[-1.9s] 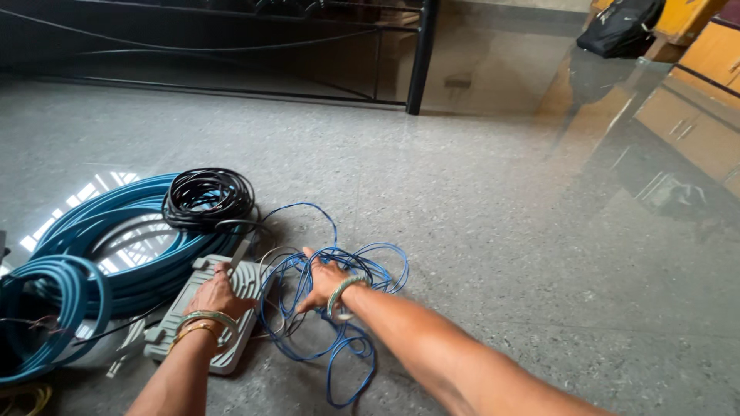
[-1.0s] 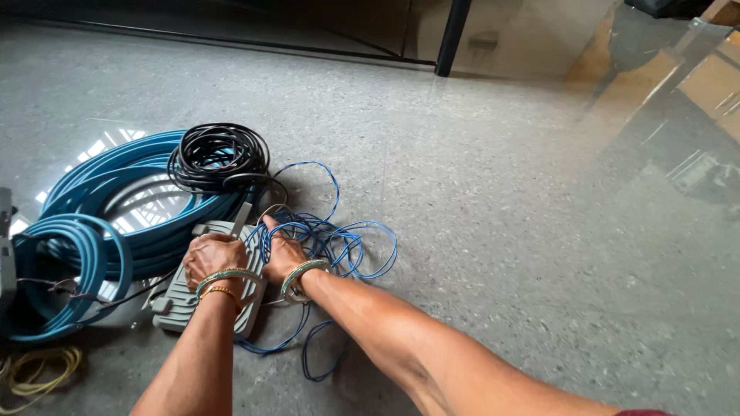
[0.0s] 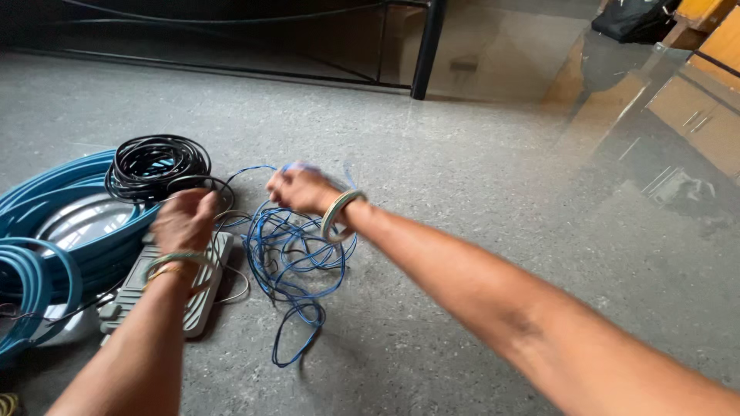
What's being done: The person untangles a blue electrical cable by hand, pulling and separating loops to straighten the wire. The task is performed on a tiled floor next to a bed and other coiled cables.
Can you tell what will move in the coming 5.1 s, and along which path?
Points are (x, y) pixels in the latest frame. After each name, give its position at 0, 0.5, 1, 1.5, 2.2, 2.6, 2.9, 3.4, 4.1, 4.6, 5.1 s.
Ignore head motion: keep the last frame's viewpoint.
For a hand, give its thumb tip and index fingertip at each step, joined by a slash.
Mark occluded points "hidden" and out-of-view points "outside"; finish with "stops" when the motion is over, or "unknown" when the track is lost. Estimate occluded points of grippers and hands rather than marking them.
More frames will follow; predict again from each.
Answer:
thin blue electrical cable: (296, 254) (330, 244) (319, 247) (303, 258) (309, 261) (317, 264) (312, 260) (296, 250) (310, 250) (302, 255) (307, 263)
left hand: (211, 197)/(204, 195) (354, 192)/(325, 152) (347, 137)/(356, 152) (309, 150)/(314, 165) (292, 192)/(251, 175) (312, 227)/(310, 243) (315, 163)/(316, 177) (265, 165)/(265, 172) (266, 156)/(256, 182) (225, 138)/(230, 158) (295, 120)/(288, 128)
right hand: (269, 178)/(266, 190) (334, 162)/(354, 189) (368, 110)/(360, 116) (333, 120)/(325, 157) (345, 111)/(352, 133) (364, 127)/(377, 131) (296, 156)/(310, 172) (347, 152)/(363, 170) (371, 160)/(381, 180) (379, 154)/(395, 162) (287, 117)/(312, 152)

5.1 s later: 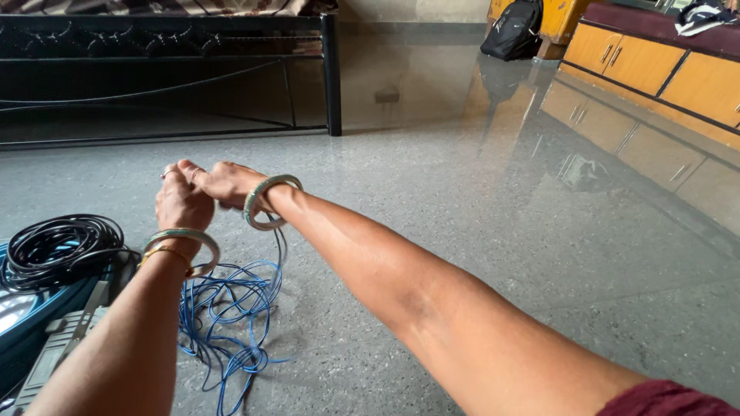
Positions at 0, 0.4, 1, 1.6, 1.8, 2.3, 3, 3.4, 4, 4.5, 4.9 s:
thin blue electrical cable: (234, 306) (225, 295) (238, 296) (232, 296) (238, 294) (238, 302) (254, 308) (258, 307) (248, 299) (277, 307) (274, 313)
left hand: (197, 171)/(194, 180) (197, 207)/(203, 230) (239, 198)/(237, 218) (222, 184)/(228, 201) (204, 183)/(211, 204) (209, 195)/(216, 207) (246, 185)/(253, 203) (242, 189)/(248, 208) (263, 189)/(267, 206) (260, 219)/(268, 223) (245, 194)/(243, 212)
right hand: (183, 170)/(218, 197) (327, 152)/(342, 159) (223, 186)/(249, 204) (207, 182)/(236, 205) (205, 181)/(233, 198) (250, 209)/(254, 199) (255, 180)/(264, 196) (253, 172)/(261, 188) (294, 169)/(299, 184) (316, 169)/(318, 173) (222, 194)/(248, 203)

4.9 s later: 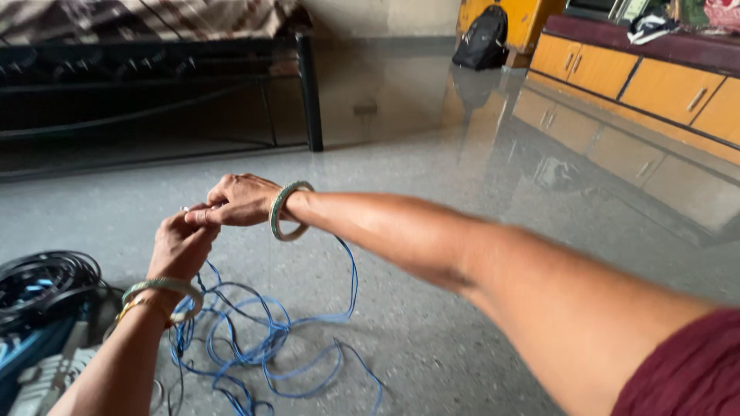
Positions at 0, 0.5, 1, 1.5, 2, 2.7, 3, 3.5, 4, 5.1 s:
thin blue electrical cable: (254, 333) (233, 317) (249, 311) (236, 313) (237, 316) (246, 315) stops
left hand: (217, 211)/(217, 230) (207, 212)/(211, 230) (232, 177)/(232, 201) (193, 196)/(187, 221) (194, 198)/(197, 221) (171, 161)/(173, 164) (179, 162)/(186, 167) (172, 184)/(176, 190) (200, 197)/(203, 205) (219, 173)/(218, 191)
right hand: (192, 212)/(222, 220) (288, 119)/(298, 121) (225, 167)/(249, 186) (275, 145)/(282, 147) (225, 171)/(229, 187) (303, 179)/(296, 172) (227, 207)/(210, 183) (221, 152)/(219, 171) (275, 176)/(290, 177) (196, 169)/(205, 174)

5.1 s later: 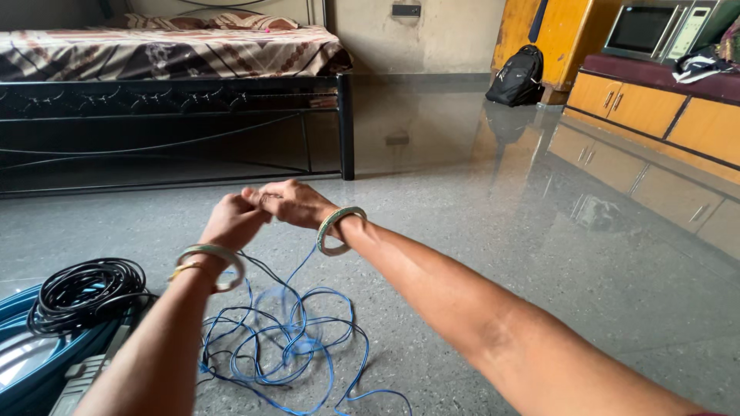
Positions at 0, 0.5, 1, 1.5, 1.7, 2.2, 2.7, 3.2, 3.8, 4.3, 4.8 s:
thin blue electrical cable: (283, 335) (286, 330) (300, 330) (294, 339) (297, 341) (304, 340) (313, 337) (304, 351) (309, 344) (301, 342) (316, 344)
left hand: (268, 203)/(265, 219) (229, 219)/(233, 235) (250, 213)/(246, 240) (266, 211)/(260, 228) (265, 226)/(254, 244) (243, 202)/(235, 221) (225, 211)/(226, 237) (225, 228)/(224, 242) (178, 260)/(178, 265) (195, 213)/(196, 243) (228, 196)/(226, 207)
right hand: (250, 200)/(255, 203) (314, 185)/(325, 183) (318, 158)/(332, 180) (255, 202)/(268, 216) (264, 207)/(282, 213) (307, 188)/(314, 189) (288, 175)/(297, 185) (228, 217)/(239, 222) (290, 191)/(302, 191) (223, 176)/(254, 195) (239, 188)/(251, 196)

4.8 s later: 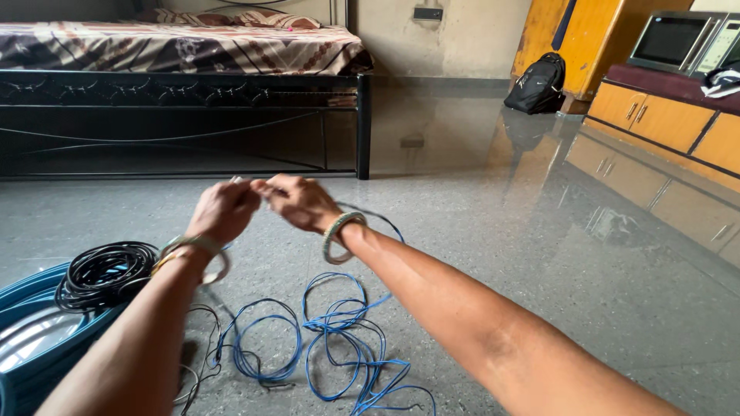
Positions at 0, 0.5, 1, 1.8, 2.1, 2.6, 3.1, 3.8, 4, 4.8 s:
thin blue electrical cable: (330, 341) (329, 334) (338, 337) (338, 338) (346, 338) (341, 337) (347, 333) (346, 331) (340, 338) (345, 335)
left hand: (252, 190)/(249, 201) (223, 216)/(221, 224) (255, 189)/(252, 212) (254, 184)/(252, 200) (193, 213)/(192, 243) (244, 196)/(241, 208) (242, 213)/(236, 234) (202, 232)/(202, 258) (227, 215)/(229, 234) (252, 234)/(255, 241)
right hand: (264, 183)/(274, 191) (334, 142)/(346, 159) (260, 178)/(271, 188) (238, 174)/(254, 194) (326, 165)/(331, 166) (237, 224)/(236, 205) (327, 175)/(331, 178) (294, 185)/(307, 193) (254, 199)/(255, 197) (269, 207)/(273, 218)

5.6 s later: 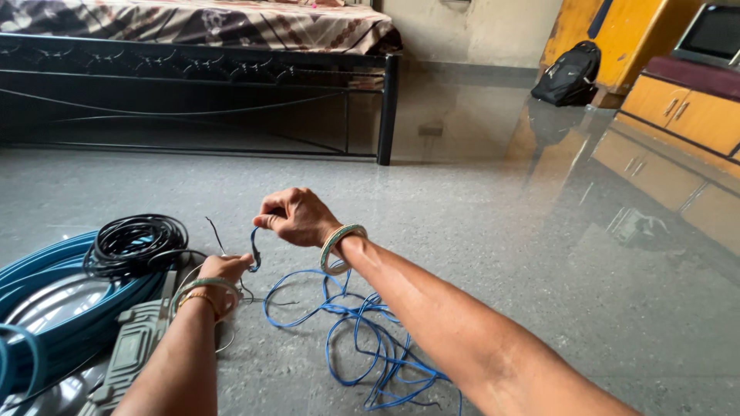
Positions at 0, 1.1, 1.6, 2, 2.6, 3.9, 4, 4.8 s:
thin blue electrical cable: (361, 326) (349, 320) (355, 317) (354, 303) (355, 329) (366, 302) (359, 298) (323, 261)
short black wire piece: (221, 246) hidden outside hidden hidden hidden hidden hidden
left hand: (250, 257)/(245, 261) (131, 277)/(137, 274) (144, 298)/(139, 282) (222, 281)/(212, 263) (269, 242)/(277, 262) (325, 272)/(320, 276) (325, 270)/(317, 274) (323, 336)/(293, 325)
right hand: (257, 221)/(264, 223) (255, 208)/(264, 213) (201, 235)/(211, 245) (187, 228)/(194, 243) (257, 224)/(251, 223) (350, 293)/(355, 290) (344, 281)/(348, 279) (328, 295)/(320, 297)

